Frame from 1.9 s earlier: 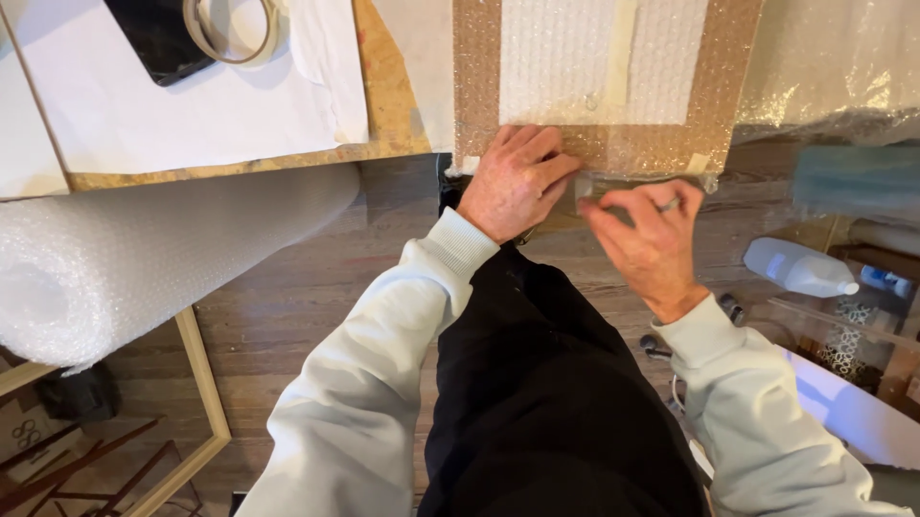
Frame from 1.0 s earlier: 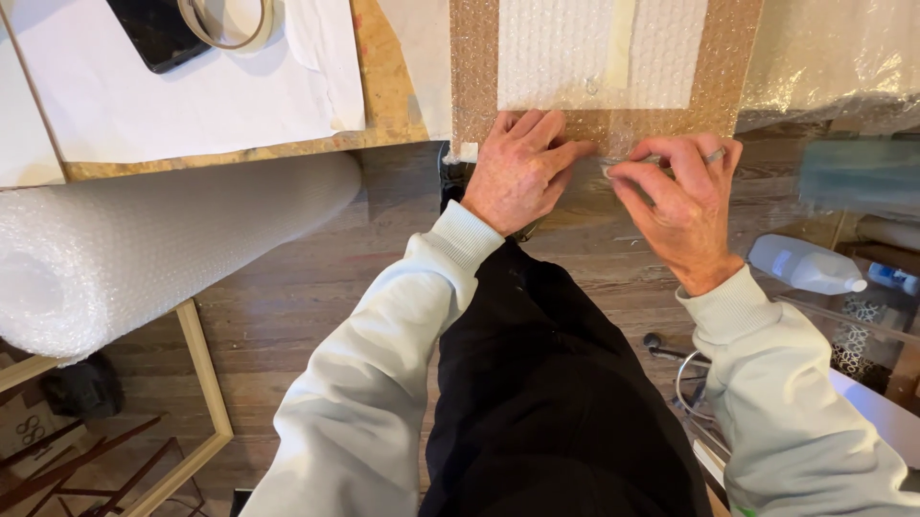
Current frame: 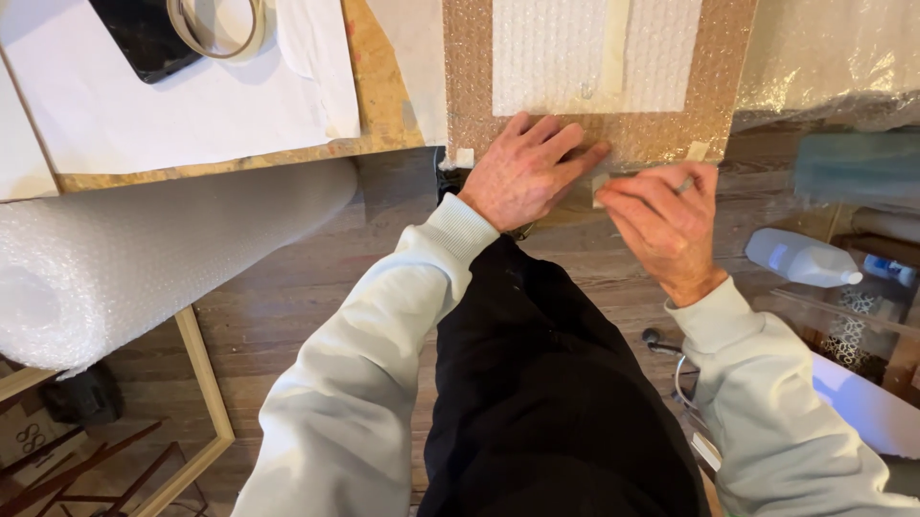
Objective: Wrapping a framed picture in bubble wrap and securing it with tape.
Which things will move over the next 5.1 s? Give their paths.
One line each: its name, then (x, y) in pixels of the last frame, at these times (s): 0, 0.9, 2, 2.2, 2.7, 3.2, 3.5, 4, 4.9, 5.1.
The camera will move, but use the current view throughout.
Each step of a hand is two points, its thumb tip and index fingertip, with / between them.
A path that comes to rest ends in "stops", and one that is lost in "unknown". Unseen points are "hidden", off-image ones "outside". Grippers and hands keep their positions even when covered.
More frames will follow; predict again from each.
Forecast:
bubble-wrapped framed picture: (595, 52) (593, 52) (594, 47) (595, 41) (600, 26) (623, 16) (596, 25) (620, 21) outside (624, 13)
strip of masking tape: (599, 190) (586, 166) hidden hidden hidden (594, 142) (588, 155) (624, 167) hidden hidden
left hand: (570, 174)/(605, 142) (567, 167)/(600, 139) (579, 151)/(610, 91) (581, 150)/(612, 89) (576, 145)/(613, 73) (621, 226)/(594, 205) (627, 189)/(598, 176) (648, 165)/(647, 155) outside outside
right hand: (605, 204)/(603, 196) (593, 171)/(598, 165) (597, 157)/(606, 148) (596, 154)/(604, 139) (615, 120)/(635, 95) (714, 41)/(720, 6) outside outside (660, 152)/(669, 102) (621, 181)/(630, 137)

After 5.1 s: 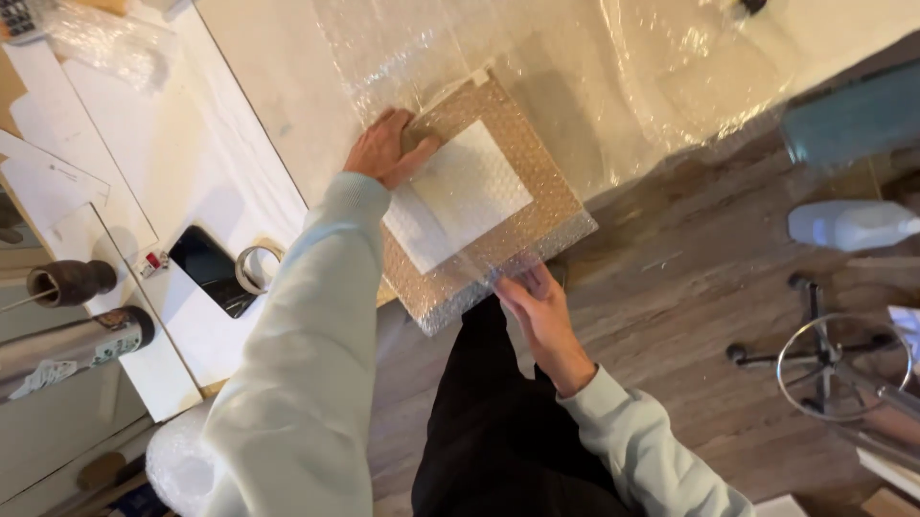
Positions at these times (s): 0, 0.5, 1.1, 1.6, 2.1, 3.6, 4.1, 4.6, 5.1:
left hand: (433, 143)/(414, 122) (450, 138)/(427, 101) (547, 235)/(563, 197) (545, 240)/(564, 219) (543, 240)/(562, 222) (553, 242)/(558, 227) (551, 240)/(571, 213) (558, 238)/(568, 220) (552, 254)/(566, 232)
right hand: (509, 281)/(513, 246) (507, 277)/(511, 245) (567, 231)/(572, 222) (575, 228)/(573, 228) (589, 222)/(586, 213) (589, 228)/(590, 223) (585, 225)/(590, 215) (584, 231)/(588, 210) (584, 238)/(585, 221)

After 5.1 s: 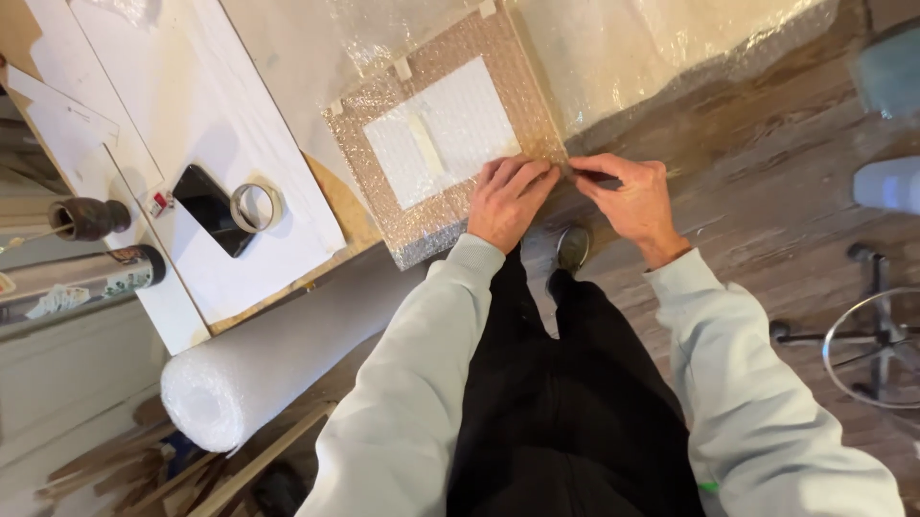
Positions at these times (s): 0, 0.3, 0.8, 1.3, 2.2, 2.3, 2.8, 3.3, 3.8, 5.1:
bubble-wrapped framed picture: (441, 134) (441, 135) (449, 131) (449, 131) (449, 131) (449, 131) (449, 131) (449, 131) (449, 131) (460, 123)
roll of masking tape: (254, 207) (254, 207) (255, 207) (218, 235) (233, 237) (215, 231) (228, 195) (256, 184) stops
strip of masking tape: hidden hidden hidden hidden (243, 240) (240, 234) (228, 264) (511, 278) (589, 264) (622, 183)
left hand: (541, 192)/(556, 166) (525, 222)/(530, 188) (286, 235)/(258, 210) (223, 259)/(205, 235) (232, 249)/(237, 247) (218, 245)/(224, 242) (250, 192)/(239, 159) (489, 278)/(498, 242) (576, 250)/(580, 242) (566, 176)/(584, 164)
right hand: (578, 174)/(578, 153) (571, 182)/(574, 156) (398, 209)/(393, 188) (242, 233)/(236, 208) (217, 248)/(212, 192) (228, 251)/(225, 221) (237, 276)/(227, 262) (517, 282)/(546, 249) (589, 287)/(620, 245) (565, 179)/(623, 188)

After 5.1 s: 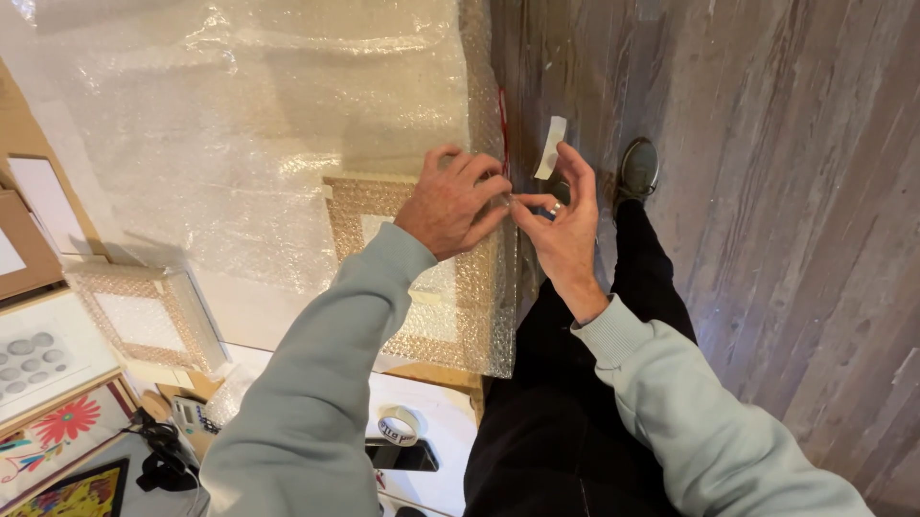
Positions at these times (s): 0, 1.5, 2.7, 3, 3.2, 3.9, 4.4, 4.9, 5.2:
strip of masking tape: (551, 148) (522, 140) (535, 197) (520, 186) (513, 193) (501, 193) stops
left hand: (504, 212)/(502, 189) (496, 210)/(484, 184) stops
right hand: (512, 207)/(558, 148) (516, 207)/(550, 136) (534, 208)/(529, 177) (528, 204)/(534, 169) (524, 205)/(524, 171) (521, 200)/(499, 165) (522, 199)/(504, 166) (514, 199)/(496, 167) (512, 198)/(494, 169)

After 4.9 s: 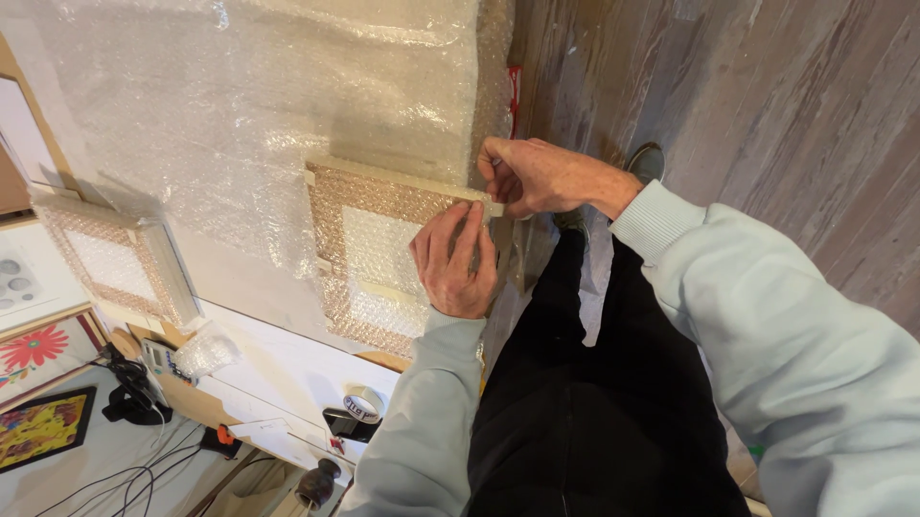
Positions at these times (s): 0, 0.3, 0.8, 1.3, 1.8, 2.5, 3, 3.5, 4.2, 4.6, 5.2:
roll of masking tape: (364, 404) (364, 404) (364, 404) (364, 404) (364, 404) (364, 404) (364, 404) (364, 404) (364, 404) (364, 404) (380, 434)
strip of masking tape: (493, 208) (491, 207) (500, 216) (505, 220) (478, 226) (477, 223) (477, 221) (478, 210) stops
left hand: (481, 228)/(478, 204) (481, 230)/(478, 204) (481, 227)/(478, 202) (481, 231)/(469, 210) (486, 237)/(464, 215) (488, 233)/(462, 207) (490, 231)/(453, 210) (480, 234)/(464, 219) (483, 238)/(453, 214) (428, 395)/(395, 388) (378, 479)/(359, 469)
right hand: (509, 214)/(496, 179) (506, 215)/(493, 182) (513, 225)/(502, 186) (521, 227)/(530, 226) (484, 224)/(496, 217) (470, 221)/(481, 212) (506, 229)/(503, 209) (520, 209)/(510, 189) (495, 193)/(499, 171) (512, 201)/(518, 180) (367, 458)/(352, 438)

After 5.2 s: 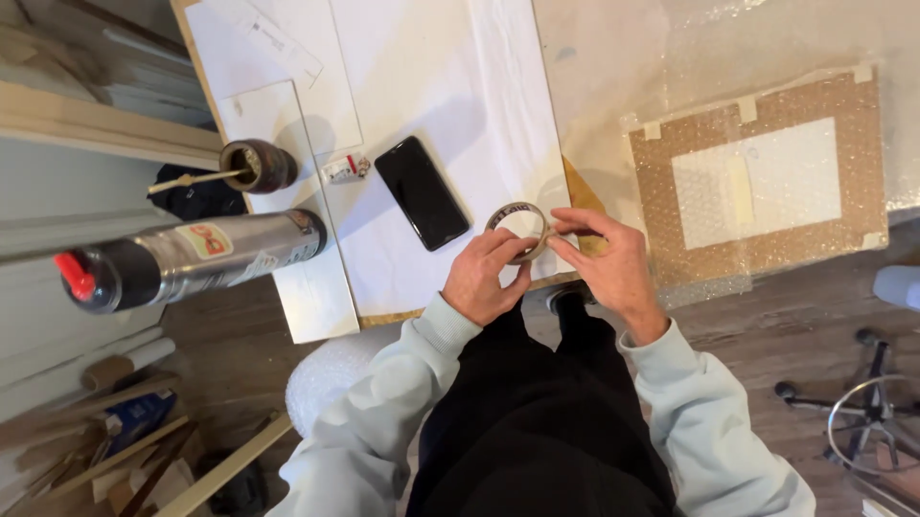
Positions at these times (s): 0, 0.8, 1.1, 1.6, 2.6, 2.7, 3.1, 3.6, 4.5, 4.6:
bubble-wrapped framed picture: (756, 184) (756, 184) (756, 184) (756, 184) (756, 184) (756, 184) (736, 197) (733, 203) (736, 221) (736, 220)
roll of masking tape: (517, 231) (523, 253) (532, 260) (541, 264) (516, 205) stops
strip of masking tape: hidden (585, 263) (583, 273) (562, 270) (569, 273) stops
left hand: (525, 268)/(534, 241) (549, 261)/(547, 260) (558, 268)/(550, 264) (566, 270)/(567, 264) (657, 323)/(691, 298) (658, 313)/(696, 290) (662, 289)/(697, 281) (668, 292)/(691, 280) (666, 293)/(671, 290) (652, 297)/(664, 295)
right hand: (550, 244)/(553, 212) (623, 271)/(634, 246) (560, 288)/(587, 230) (579, 278)/(590, 271) (714, 315)/(701, 307) (703, 306)/(697, 300) (694, 288)/(687, 288) (699, 281)/(693, 286) (710, 280)/(703, 283) (710, 281)/(703, 284)

